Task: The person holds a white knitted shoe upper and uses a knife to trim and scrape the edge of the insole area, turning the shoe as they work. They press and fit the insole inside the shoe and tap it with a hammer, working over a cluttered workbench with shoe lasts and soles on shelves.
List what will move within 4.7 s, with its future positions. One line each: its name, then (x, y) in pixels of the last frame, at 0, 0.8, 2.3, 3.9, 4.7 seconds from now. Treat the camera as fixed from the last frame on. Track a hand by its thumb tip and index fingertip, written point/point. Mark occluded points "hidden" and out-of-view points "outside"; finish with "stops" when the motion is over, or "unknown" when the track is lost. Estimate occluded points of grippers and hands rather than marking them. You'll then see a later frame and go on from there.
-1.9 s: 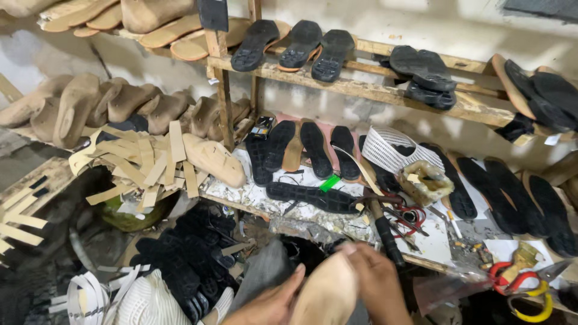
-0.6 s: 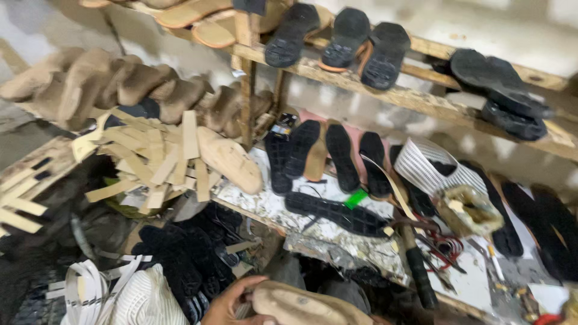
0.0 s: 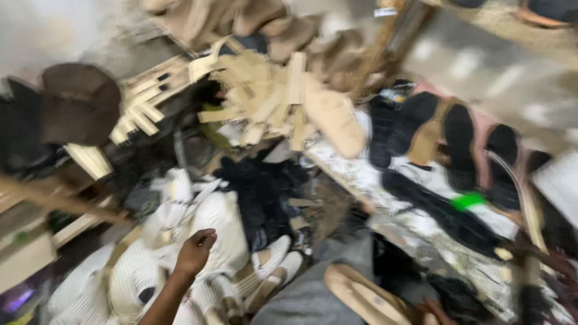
wooden shoe last with insole: (366, 296) (352, 284) stops
white knitted shoe upper: (217, 230) (198, 214) (381, 295) (205, 224) (198, 216)
left hand: (220, 230)/(218, 225) (177, 219)/(175, 212) (301, 244)/(309, 252) (189, 234)/(179, 221) (147, 230)/(151, 223)
right hand: (429, 283)/(430, 285) (389, 255)/(401, 257) (444, 313)/(430, 299) (320, 261)/(321, 249) (195, 229)/(199, 217)

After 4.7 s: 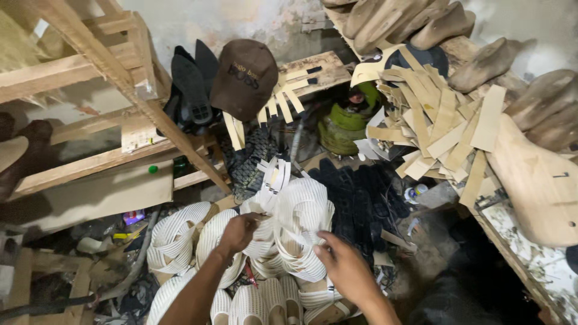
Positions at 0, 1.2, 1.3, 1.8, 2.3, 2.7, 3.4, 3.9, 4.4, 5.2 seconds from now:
white knitted shoe upper: (170, 300) (174, 314) (173, 314) (235, 278) (288, 277) (357, 255) outside outside outside outside
left hand: (261, 221)/(265, 215) (184, 310)/(160, 302) (177, 312)/(161, 309) (182, 282)/(201, 280) (251, 324)/(250, 266) (295, 223)/(307, 223) outside outside outside outside
right hand: (314, 247)/(317, 233) (301, 247)/(302, 223) (298, 252)/(299, 229) (279, 254)/(281, 242) (322, 235)/(312, 236) (417, 261)/(402, 251) outside outside outside outside

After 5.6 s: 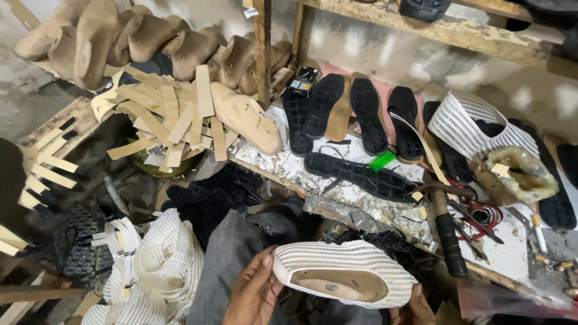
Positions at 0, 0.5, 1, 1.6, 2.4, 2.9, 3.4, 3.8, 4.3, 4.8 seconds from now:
wooden shoe last with insole: (341, 283) (335, 272) (315, 275) (328, 269) (332, 273) (319, 260) (312, 254) (302, 252) (322, 190) (318, 185)
white knitted shoe upper: (348, 271) (341, 264) (329, 262) (333, 256) (337, 261) (329, 252) (322, 245) (315, 245) (339, 183) (333, 178)
left hand: (264, 259)/(277, 251) (264, 255)/(274, 249) (244, 263)/(253, 248) (258, 251)/(261, 240) (267, 245)/(273, 236) (251, 240)/(266, 233) (276, 238)/(264, 220) (265, 238)/(258, 219) (268, 193)/(273, 188) (264, 208)/(270, 201)
right hand: (414, 278)/(401, 272) (408, 267)/(391, 258) (410, 268)/(397, 257) (403, 267)/(392, 259) (404, 276)/(392, 271) (398, 273)/(389, 266) (392, 270)/(382, 262) (381, 273)/(372, 263) (414, 181)/(406, 179) (406, 149)/(395, 150)

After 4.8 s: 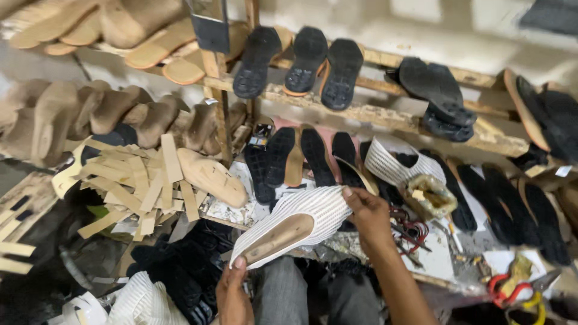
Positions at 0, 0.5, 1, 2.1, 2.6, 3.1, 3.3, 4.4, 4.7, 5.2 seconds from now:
wooden shoe last with insole: (284, 232) (300, 255) (308, 271) (296, 272) (298, 260) (295, 267) (296, 275) (310, 249) (303, 260) (303, 261)
white knitted shoe upper: (296, 221) (310, 236) (317, 247) (306, 247) (310, 240) (313, 247) (312, 255) (302, 250) (305, 258) (308, 258)
left hand: (240, 259)/(244, 249) (277, 275)/(279, 259) (281, 296)/(269, 260) outside (310, 283)/(278, 236) (305, 285)/(281, 231) (311, 288)/(286, 227) (320, 246)/(304, 212) (303, 232)/(290, 202) (301, 236)/(295, 201)
right hand: (348, 191)/(341, 192) (344, 193)/(341, 195) (335, 202)/(338, 199) (328, 205)/(331, 200) (320, 203)/(323, 200) (318, 211)/(322, 206) (318, 215)/(325, 217) (348, 221)/(350, 174) (338, 224)/(338, 185) (308, 226)/(304, 198)

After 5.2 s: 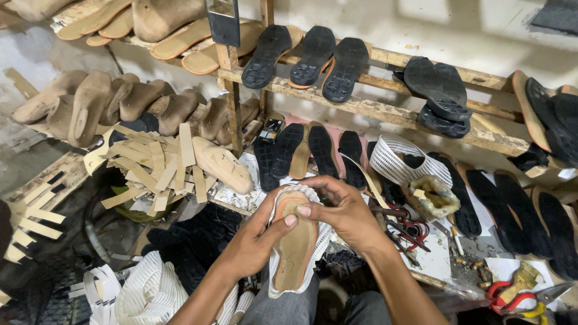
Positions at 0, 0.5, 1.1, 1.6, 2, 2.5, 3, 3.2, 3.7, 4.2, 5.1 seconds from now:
wooden shoe last with insole: (294, 242) (281, 244) (266, 237) (279, 231) (282, 240) (287, 241) (288, 242) (288, 244) (284, 242) (285, 246) (257, 234)
white knitted shoe upper: (298, 240) (285, 242) (270, 235) (283, 229) (284, 240) (289, 241) (289, 242) (289, 244) (286, 243) (286, 247) (262, 233)
green lighter: (337, 193) (337, 193) (339, 188) (320, 177) (313, 198) (318, 203) (314, 205) (313, 206) (310, 207) (320, 204) (332, 199)
left hand: (293, 218)/(291, 188) (268, 204)/(264, 183) (255, 199)/(249, 176) (271, 193)/(269, 171) (278, 206)/(273, 180) (280, 210)/(274, 182) (281, 215)/(274, 185) (282, 216)/(276, 185) (279, 214)/(270, 187) (283, 218)/(279, 188) (247, 204)/(243, 179)
right hand: (300, 210)/(299, 186) (350, 194)/(347, 182) (335, 195)/(343, 180) (326, 188)/(319, 180) (297, 189)/(305, 201) (303, 193)/(306, 204) (301, 193)/(311, 192) (298, 200)/(307, 195) (297, 196)/(303, 210) (294, 209)/(300, 210) (392, 230)/(400, 218)

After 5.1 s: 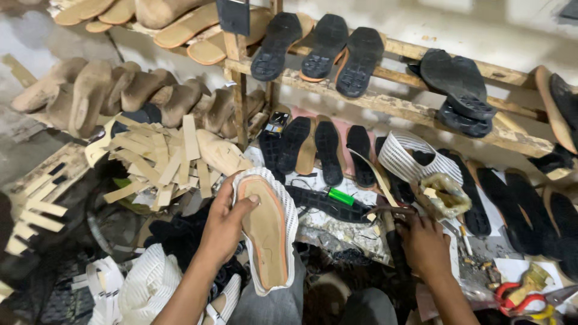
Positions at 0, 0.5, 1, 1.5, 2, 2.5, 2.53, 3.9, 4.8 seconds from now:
wooden shoe last with insole: (265, 232) (258, 224) (263, 230) (267, 234) (287, 248) (301, 262) (301, 263) (270, 265) (267, 246)
white knitted shoe upper: (269, 230) (262, 222) (268, 227) (272, 231) (290, 248) (304, 262) (304, 263) (273, 256) (271, 241)
metal lasting pincers: hidden hidden hidden (438, 208) (317, 222) (332, 235) (333, 236) (280, 242) (368, 202)
left hand: (254, 200)/(250, 174) (243, 188)/(240, 167) (249, 194)/(244, 169) (257, 200)/(252, 173) (286, 219)/(283, 190) (299, 243)/(299, 212) (300, 244)/(300, 213) (264, 220)/(273, 213) (251, 204)/(248, 190)
right hand: (400, 228)/(409, 216) (405, 223)/(405, 216) (420, 221)/(421, 209) (446, 210)/(448, 209) (313, 234)/(317, 243) (329, 246)/(338, 261) (330, 246)/(339, 262) (287, 261)/(292, 240) (374, 207)/(384, 190)

